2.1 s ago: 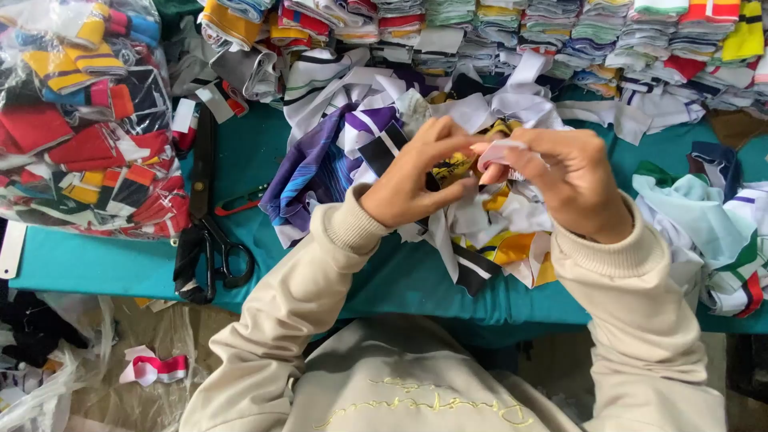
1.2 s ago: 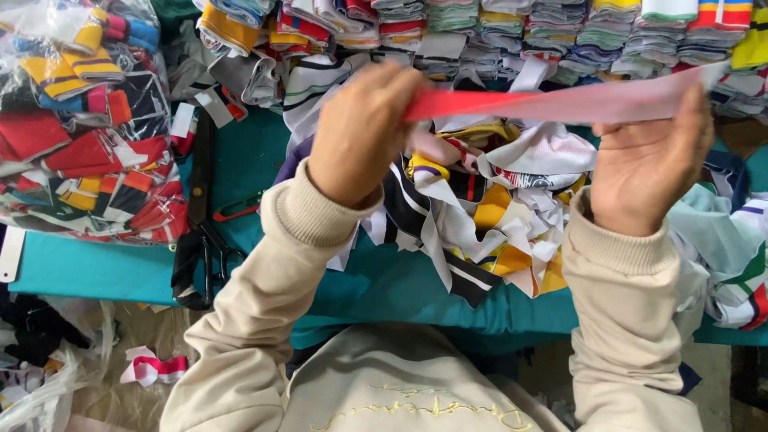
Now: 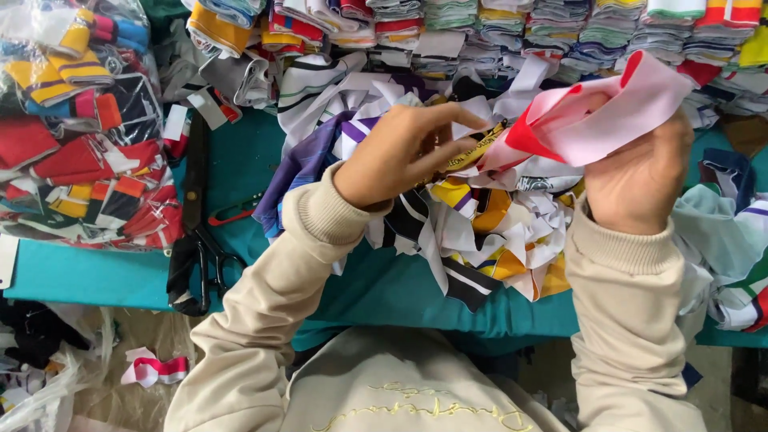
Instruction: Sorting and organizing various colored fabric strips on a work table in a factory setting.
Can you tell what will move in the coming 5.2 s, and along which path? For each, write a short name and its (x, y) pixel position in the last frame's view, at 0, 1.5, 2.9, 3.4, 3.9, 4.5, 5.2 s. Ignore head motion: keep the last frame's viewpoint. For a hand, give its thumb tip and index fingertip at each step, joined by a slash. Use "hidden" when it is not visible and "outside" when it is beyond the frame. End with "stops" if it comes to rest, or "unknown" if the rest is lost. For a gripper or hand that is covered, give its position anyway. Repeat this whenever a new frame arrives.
red and white fabric strip: (588, 118) (553, 132) (543, 131) (518, 142) (463, 164) (473, 160) (463, 156)
left hand: (472, 147)/(484, 127) (476, 131)/(479, 132) (491, 166)/(505, 138) (452, 117)/(459, 165) (452, 133)/(484, 123) (470, 175)/(485, 157) (446, 142)/(473, 142)
right hand: (665, 108)/(640, 69) (660, 89)/(661, 92) (579, 132)/(585, 115) (543, 144)/(564, 142) (465, 200)/(471, 201) (471, 174)/(491, 147) (504, 162)/(503, 156)

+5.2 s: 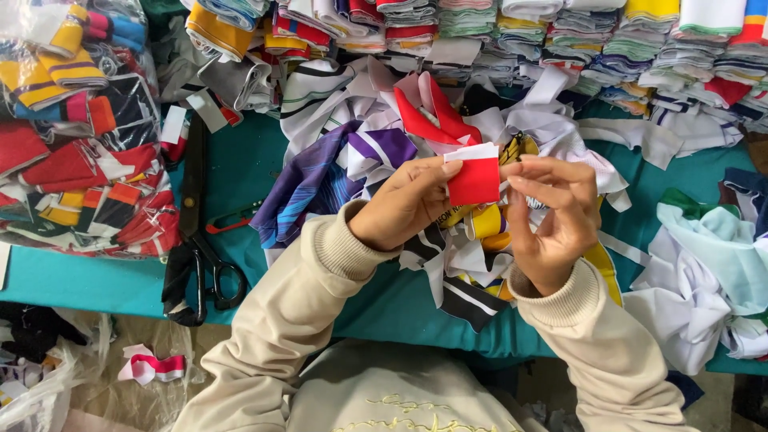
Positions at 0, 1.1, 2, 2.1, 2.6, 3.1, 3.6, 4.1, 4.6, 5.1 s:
red and white fabric strip: (473, 175) (471, 166) (479, 171) (472, 166) (478, 180) (464, 165) (476, 170) (461, 170) (463, 189) (480, 173)
left hand: (455, 161)/(484, 161) (451, 157)/(471, 124) (465, 167)/(480, 137) (456, 162)/(473, 133) (464, 176)/(490, 146) (460, 154)/(484, 136) (469, 188)/(482, 183) (456, 157)/(472, 133) (457, 156)/(479, 134) (485, 195)/(487, 197)
right hand: (516, 183)/(515, 177) (480, 229)/(471, 214) (526, 171)/(530, 156) (509, 173)/(512, 161) (483, 204)/(472, 205) (492, 224)/(481, 218) (491, 182)/(491, 164) (486, 184)/(482, 183) (469, 231)/(459, 227) (491, 184)/(501, 159)

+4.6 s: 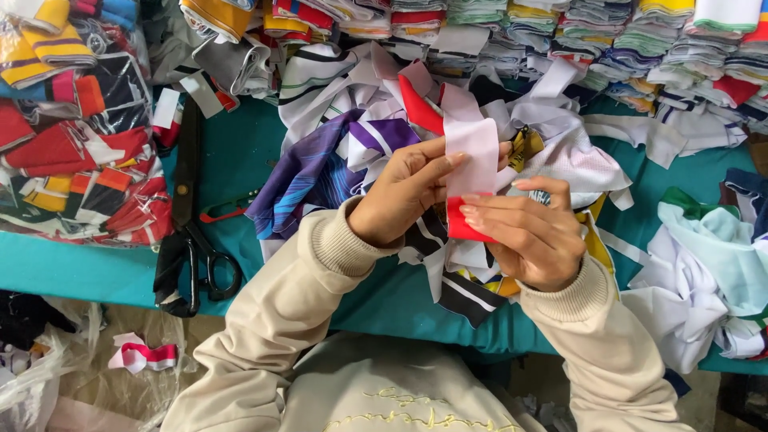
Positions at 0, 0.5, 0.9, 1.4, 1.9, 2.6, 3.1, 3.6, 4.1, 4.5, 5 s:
red and white fabric strip: (472, 186) (489, 170) (480, 167) (475, 182) (488, 180) (493, 178) (475, 180) (477, 182) (499, 175) (472, 164) (476, 166)
left hand: (467, 152)/(490, 130) (495, 193)/(496, 196) (461, 169)/(478, 152) (467, 161)/(484, 142) (463, 159)/(488, 144) (492, 180)/(484, 197) (471, 160)/(490, 145) (461, 152)/(484, 144) (484, 185)/(498, 165) (450, 148)/(470, 130) (469, 152)/(483, 131)
right hand: (478, 231)/(467, 226) (500, 182)/(511, 157) (495, 183)/(513, 165) (471, 215)/(465, 211) (502, 198)/(498, 190) (504, 180)/(523, 163) (484, 193)/(472, 198) (489, 212)/(480, 204) (509, 182)/(522, 150) (460, 195)/(497, 137) (468, 190)/(502, 128)

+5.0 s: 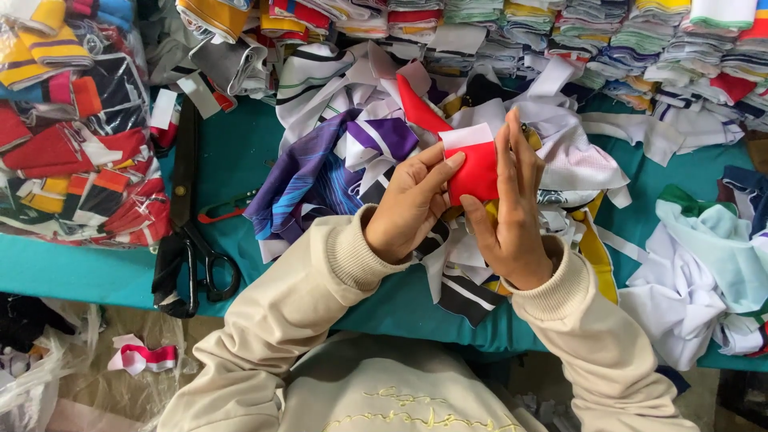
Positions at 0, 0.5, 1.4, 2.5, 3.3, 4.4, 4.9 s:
red and white fabric strip: (473, 166) (471, 173) (479, 191) (497, 168) (502, 171) (498, 184) (492, 180)
left hand: (466, 152)/(480, 131) (461, 154)/(480, 135) (463, 158)/(497, 134) (493, 184)/(502, 177) (482, 172)/(485, 167) (483, 180)/(480, 140) (482, 181)/(482, 141)
right hand: (465, 190)/(499, 128) (491, 194)/(470, 194) (488, 190)/(478, 172) (498, 177)/(508, 144) (516, 171)/(503, 178) (468, 194)/(504, 141) (480, 209)/(496, 137)

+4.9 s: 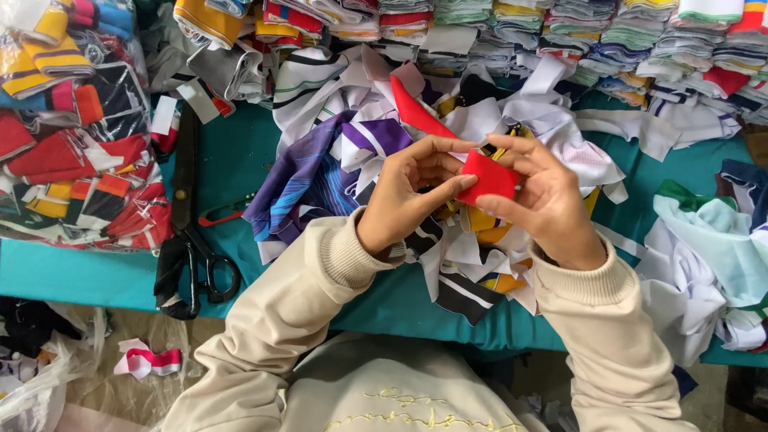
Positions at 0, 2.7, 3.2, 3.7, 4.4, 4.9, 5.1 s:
red and white fabric strip: (418, 112) (418, 112) (432, 111) (462, 139) (455, 121) (494, 163) (494, 164)
left hand: (476, 181)/(476, 141) (462, 156)/(470, 129) (476, 204)/(477, 183) (444, 155)/(455, 145) (402, 118)/(388, 72) (480, 186)/(489, 133) (478, 202)/(479, 191)

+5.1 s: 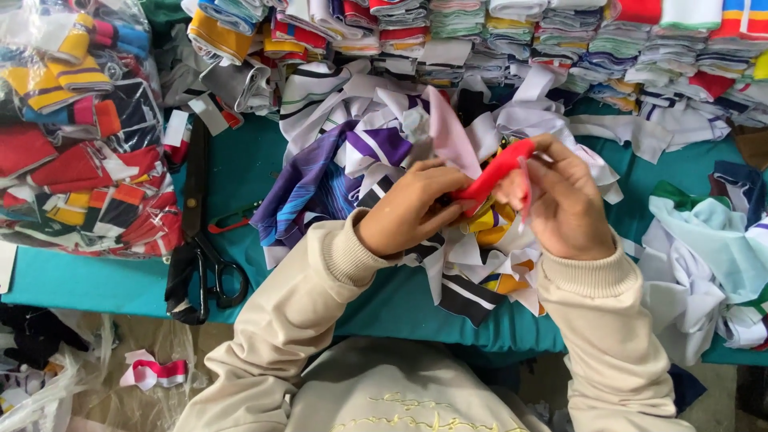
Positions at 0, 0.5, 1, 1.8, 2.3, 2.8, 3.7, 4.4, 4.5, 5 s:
red and white fabric strip: (486, 170) (477, 117) (469, 161) (456, 155) (455, 156) (463, 158) (460, 165) (468, 170) stops
left hand: (472, 207)/(473, 196) (369, 118)/(365, 93) (453, 164)/(481, 186) (446, 158)/(466, 166) (445, 157)/(466, 153) (458, 168)/(475, 150) (448, 165)/(465, 147) (459, 170)/(476, 151) (460, 175)/(477, 153) (455, 168)/(471, 146)
right hand: (531, 163)/(522, 149) (555, 141)/(553, 132) (491, 200)/(472, 196) (461, 193)/(440, 198) (466, 185)/(459, 183) (478, 174)/(476, 165) (465, 207)/(456, 201) (487, 174)/(474, 167) (483, 173)/(473, 164) (480, 175)/(489, 153)

